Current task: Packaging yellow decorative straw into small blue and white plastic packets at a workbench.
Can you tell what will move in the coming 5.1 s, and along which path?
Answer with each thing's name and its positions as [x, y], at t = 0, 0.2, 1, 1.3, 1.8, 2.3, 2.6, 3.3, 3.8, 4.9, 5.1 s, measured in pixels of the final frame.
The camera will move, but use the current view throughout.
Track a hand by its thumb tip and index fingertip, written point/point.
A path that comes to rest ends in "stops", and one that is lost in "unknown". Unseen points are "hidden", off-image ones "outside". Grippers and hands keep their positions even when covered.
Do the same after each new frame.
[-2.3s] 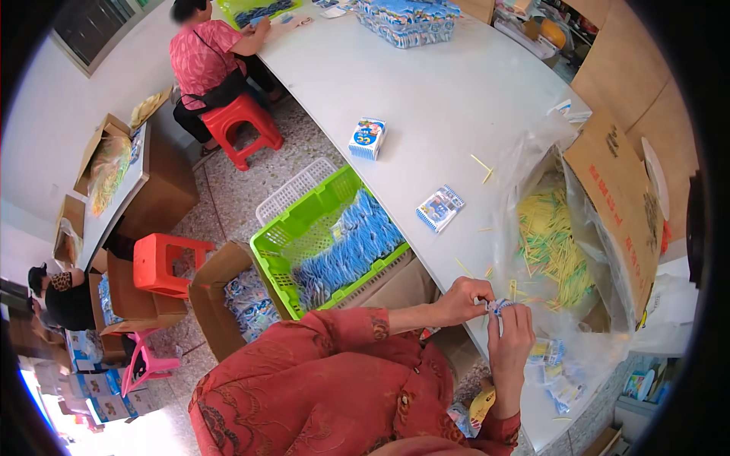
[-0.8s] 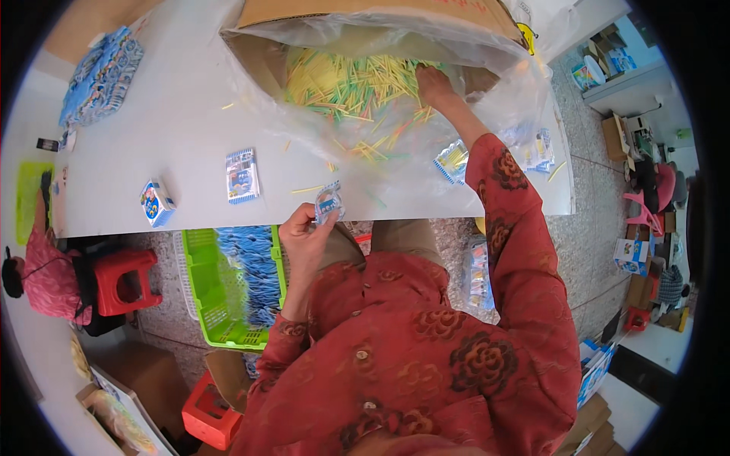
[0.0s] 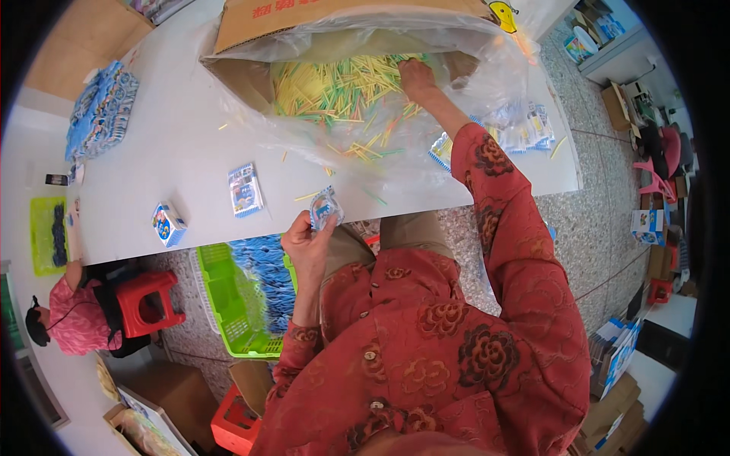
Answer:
blue and white plastic packet: [325, 207] [327, 208] [328, 207] [329, 207] [330, 206] [326, 203] [319, 201] [336, 180] [341, 172] [344, 137] [345, 133]
bunch of yellow and green straws: hidden hidden hidden hidden hidden [397, 65] [372, 94] [371, 104] [362, 155] [350, 126] [346, 126]
right hand: [404, 76]/[401, 73] [405, 75]/[402, 73] [406, 85]/[406, 72] [403, 81]/[400, 74] [412, 81]/[414, 74] [385, 78]/[393, 71] [360, 101]/[363, 100] [358, 116]/[357, 115] [352, 155]/[341, 147] [353, 103]/[341, 107] [352, 105]/[336, 108]

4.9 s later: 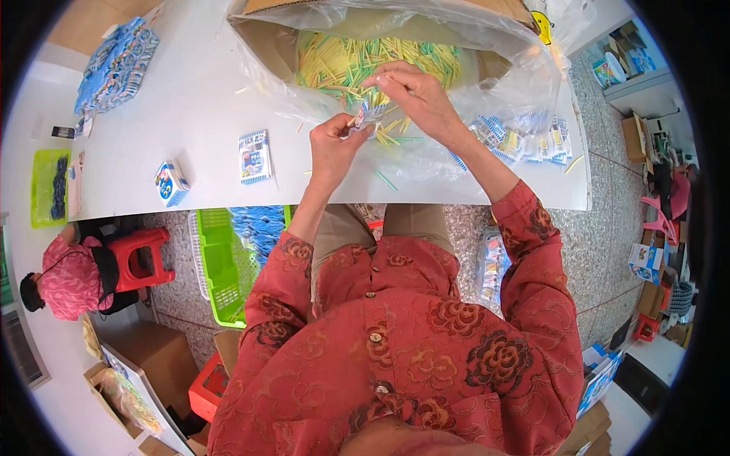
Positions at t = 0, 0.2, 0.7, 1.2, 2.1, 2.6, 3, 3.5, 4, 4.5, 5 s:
blue and white plastic packet: [365, 116] [367, 113] [355, 114] [359, 113] [464, 144] [466, 142] [463, 144] [464, 143] [463, 146] hidden hidden
bunch of yellow and green straws: [374, 106] [369, 106] [353, 104] [357, 123] [459, 149] [460, 147] [458, 149] [458, 148] [457, 152] hidden hidden
small stack of filled blue and white packets: [485, 137] [485, 137] [485, 137] [485, 137] [485, 137] [485, 137] [485, 137] [548, 146] [550, 147] [550, 156] [536, 149]
left hand: [368, 129]/[363, 129] [369, 126]/[364, 126] [360, 131]/[361, 119] [345, 128]/[347, 120] [452, 147]/[452, 139] [457, 156]/[458, 145] [451, 156]/[451, 150] [454, 158]/[452, 129] [454, 164]/[453, 128] [457, 170]/[460, 136] [457, 169]/[456, 136]
right hand: [381, 84]/[368, 86] [380, 85]/[362, 86] [374, 99]/[361, 92] [377, 103]/[374, 104] [473, 148]/[476, 142] [482, 142]/[478, 135] [503, 130]/[502, 120] [484, 122]/[486, 121] [485, 127]/[484, 124] [479, 158]/[476, 126] [456, 165]/[475, 129]

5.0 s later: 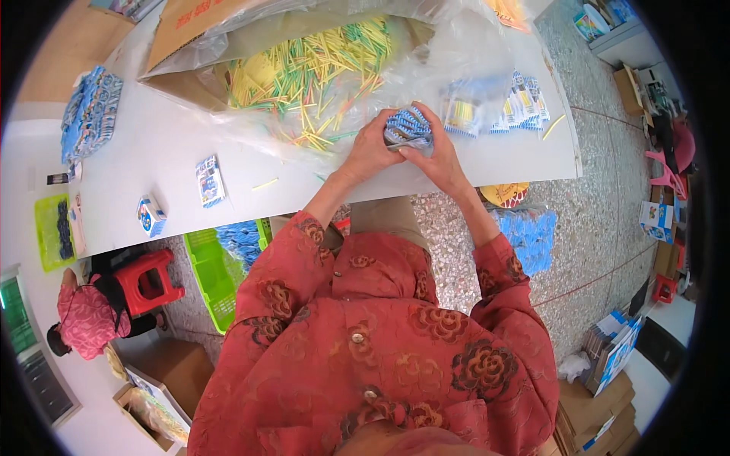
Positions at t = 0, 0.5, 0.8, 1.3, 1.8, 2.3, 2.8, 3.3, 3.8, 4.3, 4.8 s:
small stack of filled blue and white packets: [407, 129] [407, 124] [408, 124] [407, 125] [422, 122] [411, 121] [227, 239] [238, 261] [254, 255] [251, 253] [251, 248]
left hand: [407, 153]/[400, 117] [409, 149]/[399, 118] [410, 152]/[400, 117] [410, 150]/[400, 120] [418, 142]/[410, 117] [400, 151]/[390, 120] [235, 249]/[223, 236] [240, 266]/[230, 264] [256, 259]/[250, 256] [252, 258]/[239, 255] [248, 256]/[239, 251]
right hand: [403, 150]/[418, 105] [422, 145]/[429, 131] [428, 146]/[433, 135] [416, 144]/[424, 133] [416, 137]/[423, 110] [408, 133]/[412, 109] [285, 201]/[265, 187] [285, 188]/[267, 186] stops

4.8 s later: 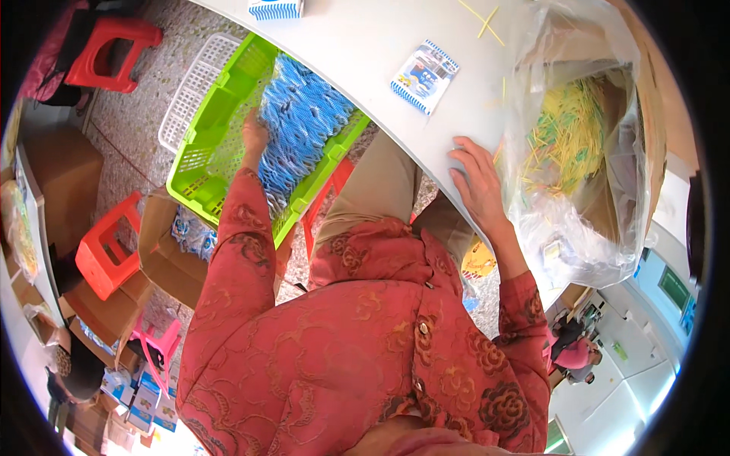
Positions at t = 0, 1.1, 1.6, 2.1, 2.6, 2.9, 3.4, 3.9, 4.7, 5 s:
large stack of filled blue and white packets: [555, 256] [555, 256] [555, 256] [547, 244] [539, 236] [537, 236] [538, 238] [537, 240] [530, 259] [536, 269]
left hand: [261, 121]/[255, 107] [283, 115]/[277, 93] [496, 293]/[501, 292] [538, 236]/[553, 221] [536, 232]/[541, 205] [535, 233]/[541, 207] [533, 234]/[541, 211] [528, 248]/[540, 223] [530, 269]/[548, 264] [535, 278]/[562, 275]
right hand: [457, 172]/[455, 156] [559, 283]/[564, 285] [551, 253]/[554, 245] [569, 267]/[576, 264] [562, 255]/[557, 254] [560, 254]/[557, 254] [559, 260]/[556, 254] [543, 266]/[554, 252] [527, 276]/[545, 268] [532, 283]/[552, 272]

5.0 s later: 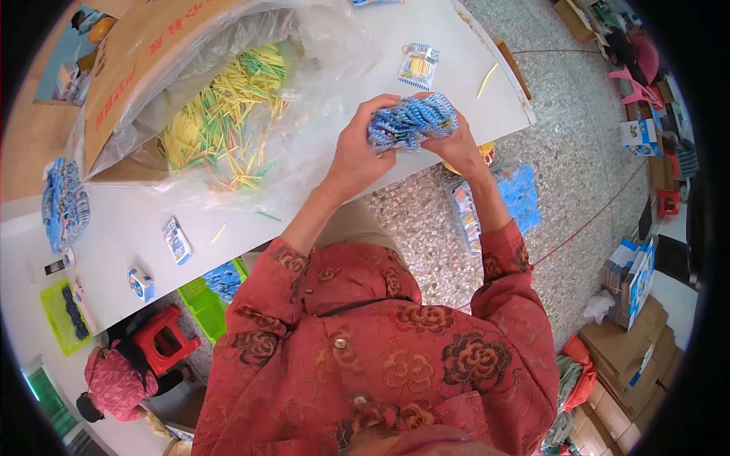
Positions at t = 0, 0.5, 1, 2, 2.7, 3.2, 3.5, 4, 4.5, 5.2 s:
large stack of filled blue and white packets: [412, 122] [396, 133] [386, 132] [392, 136] [394, 136] [395, 135] [393, 135] [393, 134] [398, 135] [375, 146]
blue and white plastic packet: [419, 66] [419, 66] [419, 66] [414, 69] [413, 92] [408, 93] [394, 97] [386, 111] hidden hidden
left hand: [392, 147]/[392, 97] [391, 167]/[377, 101] [393, 163]/[365, 97] [392, 161]/[375, 115] [393, 161]/[376, 115] [394, 161]/[377, 116] [392, 159]/[376, 118] [391, 160]/[374, 117] [396, 162]/[379, 108] [371, 187]/[336, 140]
right hand: [415, 142]/[411, 101] [412, 125]/[400, 103] [406, 104]/[380, 93] [419, 61]/[431, 48] [430, 77]/[436, 76] [426, 80]/[431, 78] [411, 98]/[413, 95] [418, 92]/[387, 92] [400, 169]/[401, 111] [379, 181]/[376, 127]

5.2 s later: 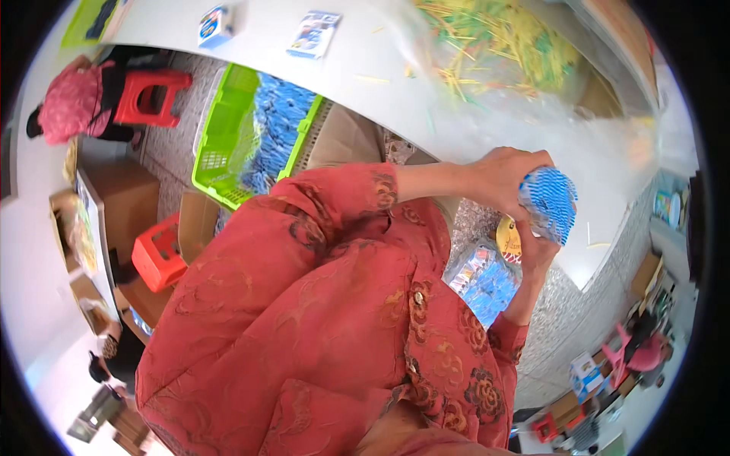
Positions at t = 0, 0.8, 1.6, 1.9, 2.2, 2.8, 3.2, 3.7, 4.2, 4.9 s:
large stack of filled blue and white packets: [549, 203] [224, 125] [247, 133] [252, 129] [248, 130] [258, 130] [254, 138] stops
left hand: [526, 221]/[547, 173] [248, 134]/[235, 121] [263, 144]/[256, 125] [268, 148]/[262, 128] [257, 132]/[254, 132] [264, 125]/[267, 125] [263, 119]/[265, 123] [258, 119]/[267, 119] [246, 119]/[258, 123] [251, 118]/[261, 121]
right hand: [515, 213]/[553, 190] [458, 142]/[444, 126] [461, 148]/[450, 139] [463, 146]/[454, 140] [463, 145]/[452, 137] [461, 144]/[451, 137] [459, 141]/[453, 136] [459, 137]/[453, 134] stops

